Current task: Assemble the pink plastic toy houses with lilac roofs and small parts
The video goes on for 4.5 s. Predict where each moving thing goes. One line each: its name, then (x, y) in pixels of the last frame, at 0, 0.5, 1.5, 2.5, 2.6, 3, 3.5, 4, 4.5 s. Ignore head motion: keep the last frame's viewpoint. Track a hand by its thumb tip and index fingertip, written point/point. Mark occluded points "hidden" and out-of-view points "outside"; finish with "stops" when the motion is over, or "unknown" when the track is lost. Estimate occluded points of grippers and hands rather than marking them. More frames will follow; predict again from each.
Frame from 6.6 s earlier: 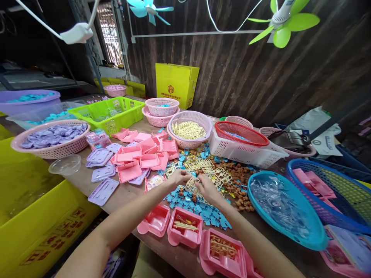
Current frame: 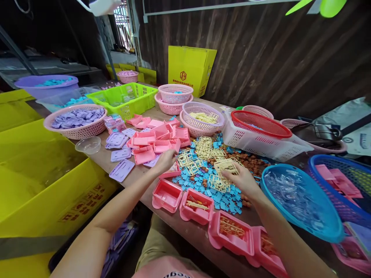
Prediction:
bunch of cream plastic frames: (226, 167) (230, 181) (203, 201) (299, 220) (296, 217) (292, 209) (189, 182) (179, 187) (170, 190)
left hand: (178, 158)/(180, 156) (172, 165)/(168, 163) (212, 187)/(211, 193) (252, 193)/(252, 190) (252, 193)/(252, 191) (250, 184)/(248, 186) (181, 169)/(185, 171) (162, 179)/(168, 176) (167, 181)/(168, 172)
right hand: (219, 171)/(219, 168) (228, 182)/(227, 177) (215, 197)/(204, 193) (302, 223)/(295, 212) (300, 221)/(300, 207) (290, 208)/(286, 203) (191, 184)/(190, 186) (168, 185)/(163, 181) (192, 186)/(190, 172)

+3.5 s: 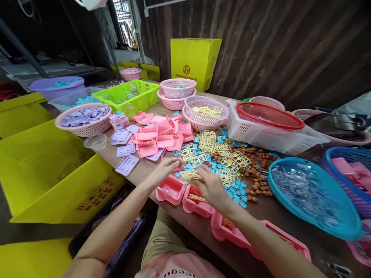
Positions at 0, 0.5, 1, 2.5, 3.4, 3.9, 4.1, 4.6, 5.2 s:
lilac toy roof: (127, 164) (127, 164) (127, 164) (127, 164) (132, 168) (130, 172) (129, 172) (140, 171) (175, 184)
lilac toy roof: (156, 154) (156, 154) (156, 154) (156, 154) (150, 151) (148, 169) (145, 171) (204, 189) (195, 198)
bunch of cream plastic frames: (191, 176) (181, 180) (173, 184) (173, 184) (173, 184) (173, 184) (173, 184) (173, 184) hidden
left hand: (182, 162)/(186, 165) (164, 172)/(171, 170) (169, 175)/(171, 166) (165, 177)/(163, 164) (124, 169)/(125, 160) (121, 175)/(129, 166) (120, 181)/(137, 166) (146, 181)/(144, 163) (174, 197)/(183, 174)
right hand: (192, 178)/(191, 180) (171, 179)/(166, 176) (194, 180)/(192, 167) (247, 211)/(247, 192) (150, 150)/(152, 148) (145, 167)/(146, 162) (151, 176)/(142, 166) (204, 201)/(196, 176) (191, 209)/(192, 183)

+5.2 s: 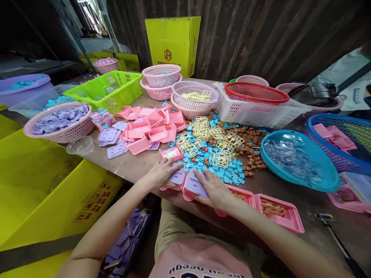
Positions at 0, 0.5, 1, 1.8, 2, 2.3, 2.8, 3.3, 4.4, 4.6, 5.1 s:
pink toy house body: (173, 184) (171, 183) (170, 182) (165, 183) stops
pink toy house body: (196, 194) (189, 190) (187, 189) (194, 193) stops
pink toy house body: (239, 201) (239, 201) (239, 201) (239, 201) (239, 201) (239, 201) (239, 201) (239, 201) (239, 201) (229, 209) (231, 210)
pink toy house body: (279, 212) (279, 212) (279, 212) (279, 212) (279, 212) (279, 212) (279, 212) (279, 212) (279, 212) (280, 226) (271, 222)
lilac toy roof: (176, 175) (171, 175) (171, 175) (165, 174) stops
lilac toy roof: (197, 184) (191, 183) (189, 182) (195, 183) stops
lilac toy roof: (117, 150) (117, 150) (117, 150) (120, 147) (118, 153) (118, 163) (120, 164) (121, 159) (243, 203) (244, 203) (240, 200)
lilac toy roof: (154, 145) (154, 145) (154, 145) (148, 145) (147, 145) (145, 145) (148, 161) (145, 163) (271, 210) (268, 209) (262, 209)
left hand: (177, 188)/(182, 163) (175, 187)/(180, 166) (181, 192)/(182, 166) (123, 155)/(119, 145) (124, 156)/(114, 153) (120, 156)/(110, 158) (119, 171)/(131, 160) (126, 166)/(123, 152) (250, 220)/(251, 192) (247, 219)/(252, 192) (255, 219)/(251, 191)
right hand: (195, 195)/(193, 170) (187, 195)/(183, 170) (182, 193)/(184, 171) (152, 150)/(152, 147) (149, 153)/(150, 149) (150, 143)/(147, 143) (133, 159)/(133, 157) (149, 173)/(138, 155) (287, 228)/(268, 193) (276, 226)/(266, 192) (259, 222)/(254, 194)

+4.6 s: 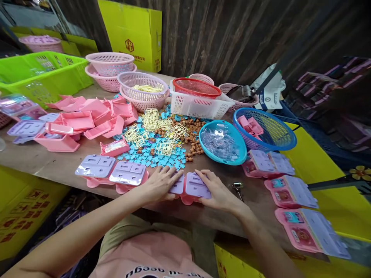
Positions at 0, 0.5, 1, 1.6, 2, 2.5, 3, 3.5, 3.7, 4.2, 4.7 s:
pink toy house body: (167, 192) (167, 193) (161, 186) stops
pink toy house body: (196, 195) (193, 195) (187, 195) (189, 194) (189, 194) (189, 194) (189, 194) (189, 194) (189, 194) (192, 192) (193, 191)
lilac toy roof: (170, 182) (168, 181) (162, 176) stops
lilac toy roof: (198, 185) (195, 186) (184, 185) (190, 185) (190, 185) (190, 185) (190, 185) (190, 185) (190, 185) (198, 177) (198, 172)
clear plastic window piece: hidden hidden hidden hidden hidden hidden (256, 136) (218, 184) (217, 183) (215, 203) (213, 188)
clear plastic window piece: hidden hidden hidden hidden hidden hidden hidden (199, 171) (202, 170) (215, 183) (215, 183)
left hand: (177, 196)/(183, 172) (183, 195)/(183, 172) (172, 188)/(177, 168) (200, 179)/(201, 155) (218, 137)/(216, 134) (220, 129)/(219, 126) (228, 129)/(227, 127) (203, 169)/(202, 172) (202, 167)/(204, 166) (194, 196)/(203, 171) (199, 185)/(204, 169)
right hand: (198, 197)/(194, 170) (187, 197)/(186, 174) (179, 196)/(179, 173) (232, 153)/(233, 145) (235, 141)/(234, 141) (224, 127)/(223, 127) (255, 136)/(251, 138) (220, 182)/(219, 185) (224, 183)/(222, 178) (216, 195)/(212, 194) (215, 187)/(211, 187)

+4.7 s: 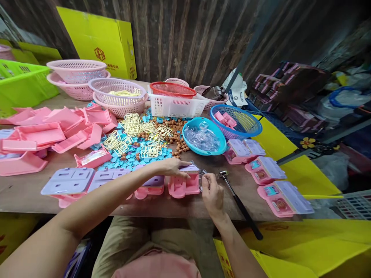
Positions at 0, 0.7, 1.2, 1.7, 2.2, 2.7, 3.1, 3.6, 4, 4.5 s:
pink toy house body: (150, 189) (150, 189) (150, 189) (150, 189) (150, 188) (164, 194) (160, 192) (159, 191) (158, 191) (165, 194)
pink toy house body: (184, 185) (180, 183) (181, 186) (180, 191) (183, 194) stops
lilac toy roof: (151, 178) (151, 178) (151, 178) (151, 178) (150, 178) (167, 176) (160, 174) (161, 173) (161, 174) (165, 182)
lilac toy roof: (187, 167) (185, 166) (185, 170) (185, 178) (187, 184) stops
clear plastic window piece: (202, 179) (194, 179) (193, 187) hidden hidden hidden hidden hidden hidden hidden
clear plastic window piece: (204, 175) (204, 175) (204, 175) (204, 175) (206, 180) (181, 191) (177, 184) (174, 181) (173, 181) hidden
left hand: (190, 178)/(192, 163) (189, 176)/(190, 163) (193, 180)/(192, 165) (192, 195)/(195, 171) (155, 195)/(168, 167) (173, 188)/(177, 168) (168, 184)/(173, 172) (167, 182)/(173, 171) (167, 183)/(174, 173) (170, 197)/(176, 171)
right hand: (204, 177)/(200, 178) (195, 176)/(196, 176) (185, 188)/(196, 175) (207, 206)/(203, 189) (205, 177)/(204, 170) (181, 190)/(182, 185) (179, 184)/(178, 179) (178, 182)/(176, 179) (176, 184)/(175, 183) (196, 169)/(196, 164)

